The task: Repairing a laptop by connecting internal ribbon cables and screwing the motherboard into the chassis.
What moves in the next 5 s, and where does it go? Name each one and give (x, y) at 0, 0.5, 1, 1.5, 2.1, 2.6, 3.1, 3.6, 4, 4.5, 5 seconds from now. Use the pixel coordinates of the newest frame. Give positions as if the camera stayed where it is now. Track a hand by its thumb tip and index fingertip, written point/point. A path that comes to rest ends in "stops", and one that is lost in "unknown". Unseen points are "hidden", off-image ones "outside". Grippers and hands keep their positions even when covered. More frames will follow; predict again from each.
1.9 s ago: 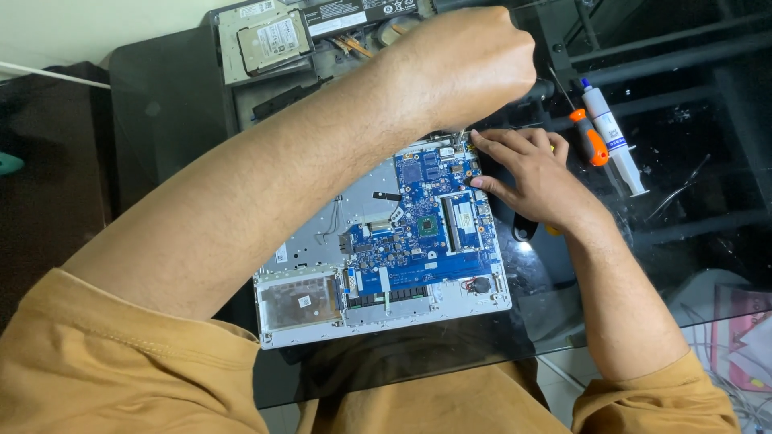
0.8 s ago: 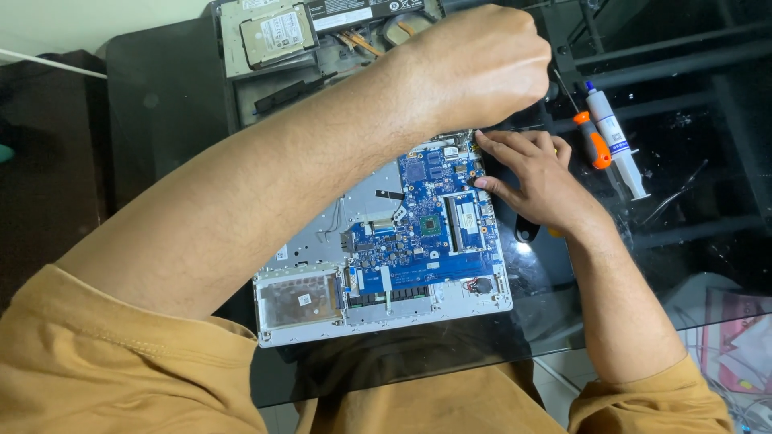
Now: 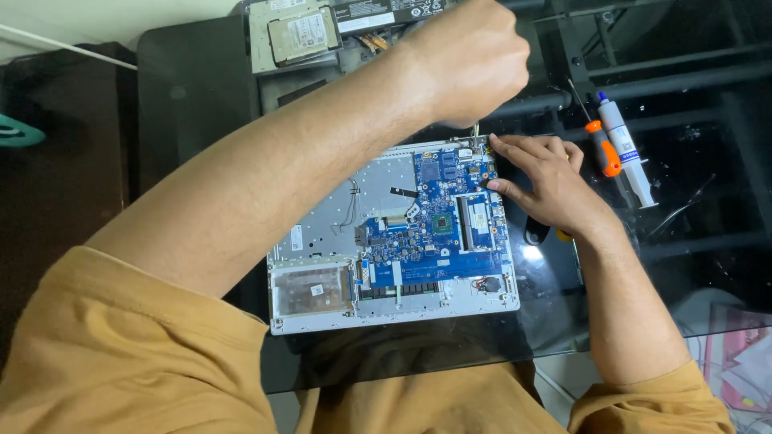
thin black screwdriver with yellow tape: (475, 128) (436, 167) (439, 215) (427, 215) (425, 216) (424, 215) (418, 196) (460, 114) (467, 113) (474, 109) (500, 102)
left hand: (493, 80)/(463, 85) (393, 178)/(398, 204) (397, 232)/(411, 260) (379, 228)/(386, 243) (376, 230)/(385, 240) (381, 232)/(387, 233) (378, 209)/(377, 207) (424, 83)/(435, 99) (438, 80)/(447, 95) (451, 81)/(451, 92) (474, 64)/(468, 86)
right hand: (492, 185)/(489, 140) (507, 170)/(520, 157) (459, 211)/(449, 209) (503, 178)/(510, 179) (498, 183)/(504, 182) (491, 186)/(494, 185) (488, 186)/(508, 129) (487, 198)/(496, 133) (484, 198)/(493, 136) (484, 198)/(493, 135) (498, 161)/(512, 125)

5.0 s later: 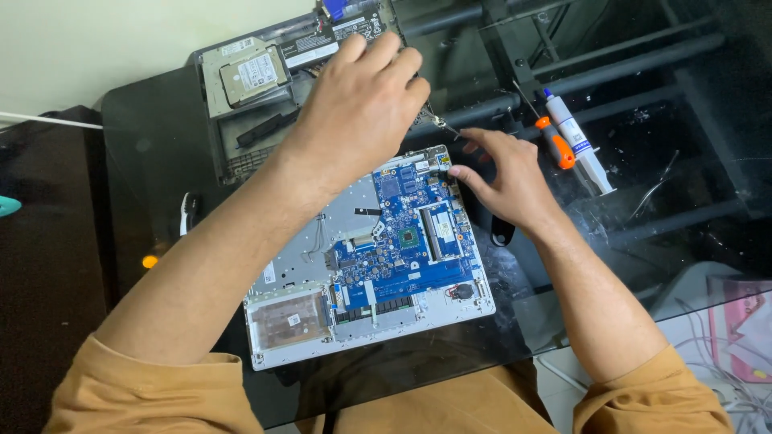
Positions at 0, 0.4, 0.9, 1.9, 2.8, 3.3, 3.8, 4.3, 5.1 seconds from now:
thin black screwdriver with yellow tape: (432, 117) (405, 151) (398, 162) (399, 166) (392, 176) (392, 179) (393, 131) (423, 121) (427, 124)
left hand: (400, 86)/(399, 106) (371, 154)/(366, 143) (356, 167)/(354, 159) (354, 170)/(353, 164) (351, 176)/(350, 183) (356, 183)/(360, 175) (380, 124)/(362, 113) (403, 89)/(401, 105) (408, 92)/(404, 108)
right hand: (449, 170)/(459, 133) (452, 166)/(464, 143) (462, 160)/(466, 148) (459, 164)/(463, 152) (451, 170)/(452, 164) (438, 185)/(446, 150) (437, 190)/(452, 146) (434, 188)/(445, 145) (435, 188)/(444, 146)

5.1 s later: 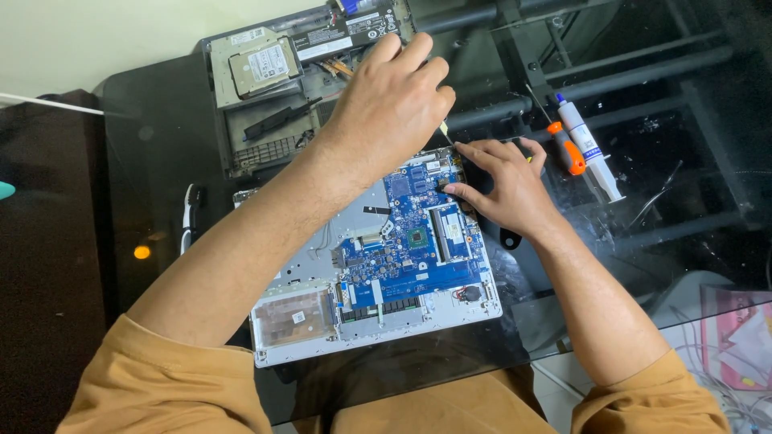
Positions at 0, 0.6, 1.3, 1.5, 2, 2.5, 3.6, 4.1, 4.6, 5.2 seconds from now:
thin black screwdriver with yellow tape: (443, 125) (448, 134) (458, 133) (457, 128) stops
left hand: (424, 92)/(420, 108) (433, 88)/(426, 112) (476, 77)/(461, 92) (482, 74)/(474, 88) (479, 62)/(466, 97) (472, 68)/(460, 101) (471, 124)/(470, 72) (500, 117)/(471, 79) (497, 90)/(471, 76) (492, 84)/(485, 95)

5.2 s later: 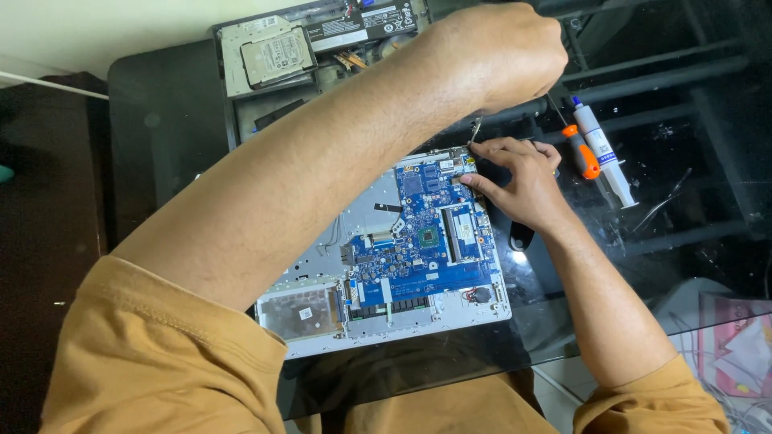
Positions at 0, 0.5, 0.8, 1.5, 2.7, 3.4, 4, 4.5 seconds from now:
thin black screwdriver with yellow tape: (478, 122) (477, 122) (478, 121) (478, 124) (479, 123) (483, 127) (388, 141) (238, 199)
left hand: (512, 81)/(505, 93) (503, 71)/(502, 77) (481, 76)/(498, 73) (496, 93)/(499, 69) (480, 76)/(483, 70) (521, 72)/(500, 70) (372, 145)/(372, 147) (225, 242)/(222, 237)

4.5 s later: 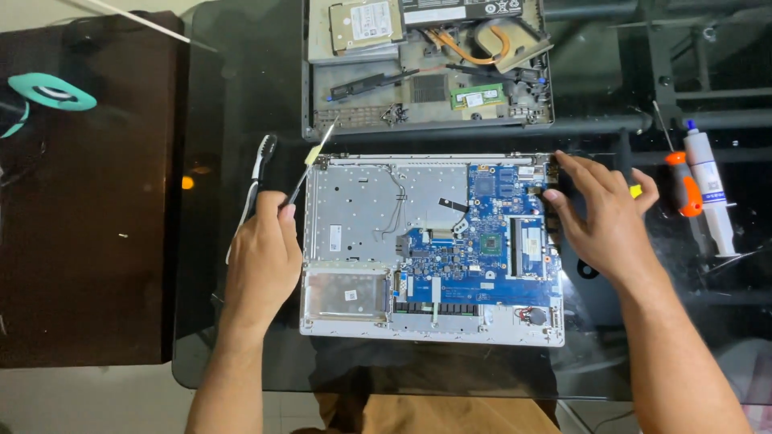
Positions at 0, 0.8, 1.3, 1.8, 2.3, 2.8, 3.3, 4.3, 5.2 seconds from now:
thin black screwdriver with yellow tape: (306, 170) (297, 212) (296, 221) (286, 223) (290, 223) (296, 226) (295, 234) stops
black and white toothbrush: (251, 195) (251, 195) (251, 195) (251, 195) (251, 195) (251, 195) (252, 196) (391, 277) (398, 278)
small Wi-Fi card with white label: (474, 100) (474, 100) (474, 100) (474, 100) (470, 99) (463, 95) (377, 198) (441, 254) (442, 260)
left hand: (287, 212)/(285, 206) (291, 257)/(299, 254) (284, 267)/(289, 259) (279, 265)/(276, 248) (281, 264)/(279, 244) (285, 265)/(281, 246) (254, 231)/(226, 214) (369, 314)/(379, 277) (372, 310)/(386, 275)
right hand: (552, 195)/(558, 157) (550, 201)/(561, 158) (531, 212)/(552, 163) (526, 196)/(540, 160) (477, 101)/(461, 80) (471, 104)/(460, 84) (378, 217)/(377, 184) (441, 264)/(439, 249) (441, 271)/(436, 261)

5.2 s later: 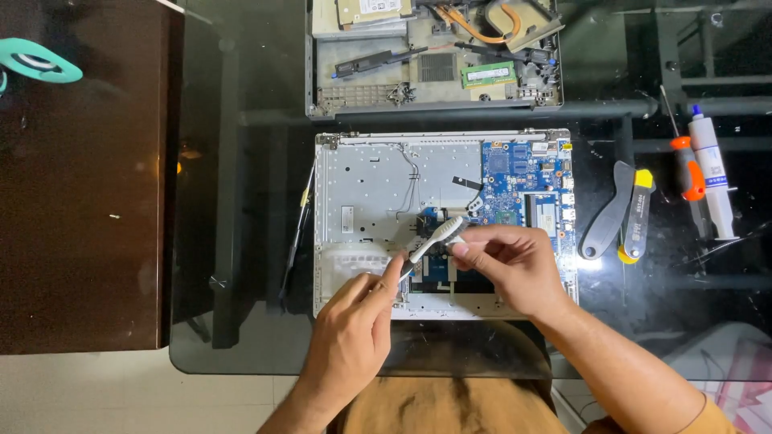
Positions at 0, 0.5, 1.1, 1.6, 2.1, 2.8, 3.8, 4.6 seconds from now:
black and white toothbrush: (410, 262) (408, 262) (414, 260) (418, 261) (395, 258) (366, 276) (381, 246) (375, 232)
small Wi-Fi card with white label: (456, 242) (451, 245) (459, 238) (473, 234) (486, 216) (536, 188) (577, 169) (587, 165)
left hand: (388, 293)/(403, 257) (386, 295)/(403, 259) (391, 292)/(408, 255) (392, 291)/(409, 256) (378, 290)/(388, 252) (345, 304)/(356, 275) (340, 271)/(372, 245) (350, 263)/(373, 229)
right hand: (458, 252)/(453, 242) (456, 256)/(450, 246) (461, 249)/(460, 235) (472, 244)/(468, 235) (490, 226)/(487, 215) (533, 197)/(550, 175) (575, 178)/(586, 167) (588, 173)/(602, 163)

